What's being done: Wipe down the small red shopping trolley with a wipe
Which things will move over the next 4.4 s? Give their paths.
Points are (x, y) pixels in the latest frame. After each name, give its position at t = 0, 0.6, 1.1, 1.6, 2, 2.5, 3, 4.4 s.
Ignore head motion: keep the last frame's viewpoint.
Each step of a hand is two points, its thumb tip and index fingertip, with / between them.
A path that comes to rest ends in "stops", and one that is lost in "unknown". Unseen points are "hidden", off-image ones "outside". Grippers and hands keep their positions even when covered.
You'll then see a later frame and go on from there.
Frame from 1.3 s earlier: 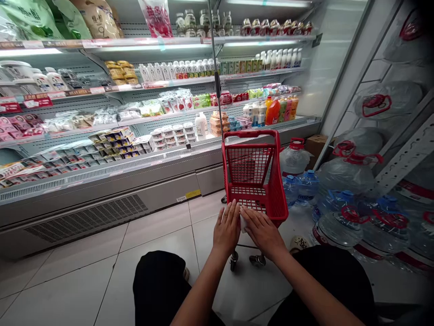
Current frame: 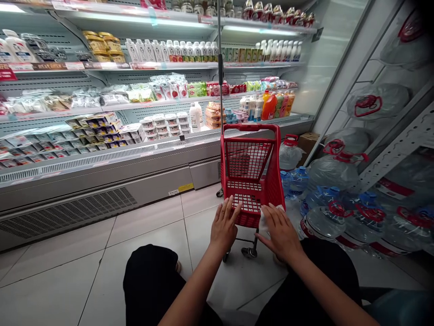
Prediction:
small red shopping trolley: (250, 178) (251, 178) (251, 177) (254, 180) (254, 182) (261, 182) (262, 184) (242, 192)
white wipe: (269, 216) (272, 213) (261, 216) (250, 221) (274, 209) (250, 208) (260, 207) (309, 168)
left hand: (228, 223)/(241, 202) (225, 222)/(236, 202) (248, 227)/(241, 202) (249, 230)/(241, 205) (229, 214)/(224, 195) (235, 216)/(224, 195) (236, 230)/(228, 204) (233, 214)/(220, 193)
right hand: (261, 227)/(262, 207) (275, 224)/(260, 211) (266, 221)/(254, 209) (256, 231)/(243, 220) (280, 224)/(265, 212) (255, 218)/(243, 207) (269, 217)/(255, 207) (321, 184)/(309, 165)

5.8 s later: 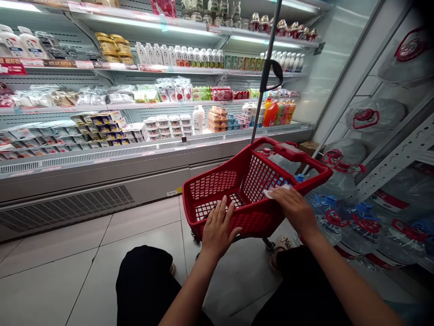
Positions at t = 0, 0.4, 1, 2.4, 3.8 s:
small red shopping trolley: (244, 194) (244, 194) (243, 189) (240, 182) (232, 189)
white wipe: (276, 191) (273, 191) (242, 201) (239, 196) (246, 215)
left hand: (239, 226)/(234, 203) (241, 225)/(235, 202) (236, 223)/(229, 200) (228, 225)/(217, 204) (217, 228)/(215, 208)
right hand: (282, 201)/(269, 192) (279, 203)/(269, 191) (250, 211)/(237, 202) (245, 209)/(232, 197) (256, 229)/(241, 220)

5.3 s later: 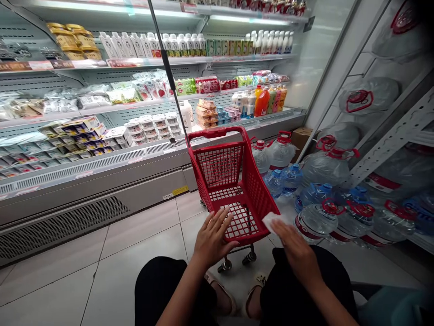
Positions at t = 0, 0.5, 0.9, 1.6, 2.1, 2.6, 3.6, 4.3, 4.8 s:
small red shopping trolley: (229, 190) (234, 179) (240, 178) (231, 185) (232, 196) (232, 198) (231, 194) (237, 189) (235, 186)
white wipe: (272, 221) (264, 220) (266, 218) (278, 209) (284, 215) (257, 211) (257, 204) (228, 202) (234, 201)
left hand: (239, 242)/(237, 216) (250, 235)/(245, 207) (256, 240)/(248, 208) (260, 233)/(254, 209) (235, 224)/(234, 201) (245, 227)/(250, 205) (217, 215)/(221, 194) (227, 220)/(221, 195) (227, 219)/(225, 197)
right hand: (286, 241)/(271, 225) (273, 237)/(259, 222) (276, 231)/(260, 219) (285, 224)/(274, 208) (294, 228)/(284, 213) (266, 225)/(255, 210) (266, 218)/(254, 203) (234, 217)/(224, 203) (242, 216)/(232, 201)

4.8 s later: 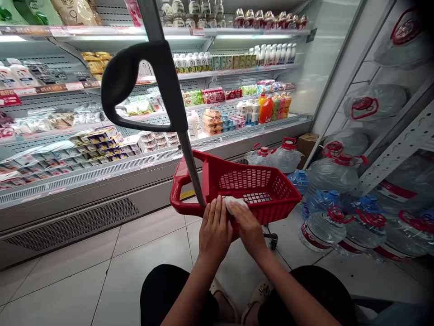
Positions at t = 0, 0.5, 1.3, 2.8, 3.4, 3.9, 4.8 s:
small red shopping trolley: (235, 190) (229, 195) (224, 192) (219, 187) (220, 191) (223, 190) (232, 196)
white wipe: (235, 204) (276, 205) (274, 208) (237, 225) (222, 230) (247, 186) (259, 195)
left hand: (228, 220)/(226, 200) (219, 218)/(224, 200) (228, 215)/(231, 195) (231, 231)/(232, 213) (203, 223)/(201, 207) (213, 229)/(208, 212) (228, 224)/(219, 204)
right hand: (242, 218)/(233, 204) (283, 213)/(273, 200) (278, 218)/(268, 203) (249, 231)/(236, 225) (233, 235)/(221, 232) (259, 194)/(247, 183) (267, 212)/(254, 199)

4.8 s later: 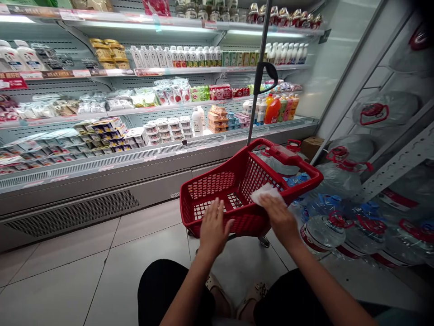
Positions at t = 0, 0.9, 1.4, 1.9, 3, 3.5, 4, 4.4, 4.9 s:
small red shopping trolley: (237, 193) (241, 193) (240, 193) (238, 192) (236, 187) (237, 190) (230, 185) (229, 186) (235, 187)
white wipe: (265, 194) (286, 194) (270, 200) (271, 195) (259, 188) (260, 190) (248, 188) (241, 215) (257, 198)
left hand: (232, 220)/(223, 201) (244, 227)/(243, 205) (247, 227)/(245, 205) (252, 226)/(248, 204) (224, 231)/(221, 212) (213, 232)/(213, 214) (227, 230)/(222, 211) (241, 244)/(235, 220) (222, 220)/(224, 205)
right hand: (272, 211)/(260, 197) (299, 212)/(283, 198) (285, 217)/(268, 204) (284, 209)/(271, 195) (266, 198)/(254, 185) (269, 200)/(258, 189) (254, 193)/(244, 184) (248, 226)/(234, 218) (269, 206)/(258, 196)

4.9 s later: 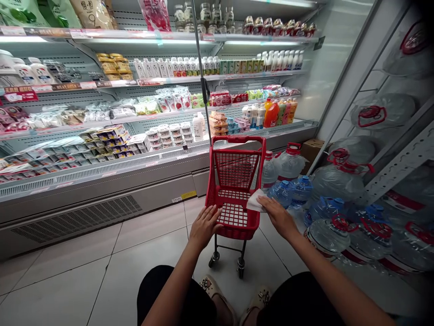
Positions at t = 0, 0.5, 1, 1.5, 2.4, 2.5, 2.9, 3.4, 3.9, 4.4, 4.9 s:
small red shopping trolley: (235, 190) (232, 188) (236, 192) (235, 193) (234, 191) (232, 192) (231, 197) (230, 201) (234, 200) (241, 197) (241, 196)
white wipe: (256, 201) (264, 214) (262, 231) (280, 223) (266, 237) (274, 234) (268, 225) (265, 218) (256, 211) (224, 204) (247, 206)
left hand: (222, 224)/(223, 209) (238, 230)/(236, 213) (255, 250)/(255, 225) (261, 255)/(252, 221) (252, 232)/(252, 207) (255, 233)/(255, 208) (255, 238)/(261, 215) (229, 226)/(232, 206) (221, 220)/(227, 201) (219, 223)/(225, 200) (224, 225)/(233, 202)
right hand: (269, 210)/(258, 199) (274, 229)/(270, 212) (272, 238)/(263, 222) (288, 239)/(273, 224) (273, 253)/(264, 234) (280, 249)/(271, 231) (275, 243)/(268, 223) (265, 231)/(261, 213) (259, 228)/(253, 210) (231, 223)/(224, 207) (251, 220)/(247, 204)

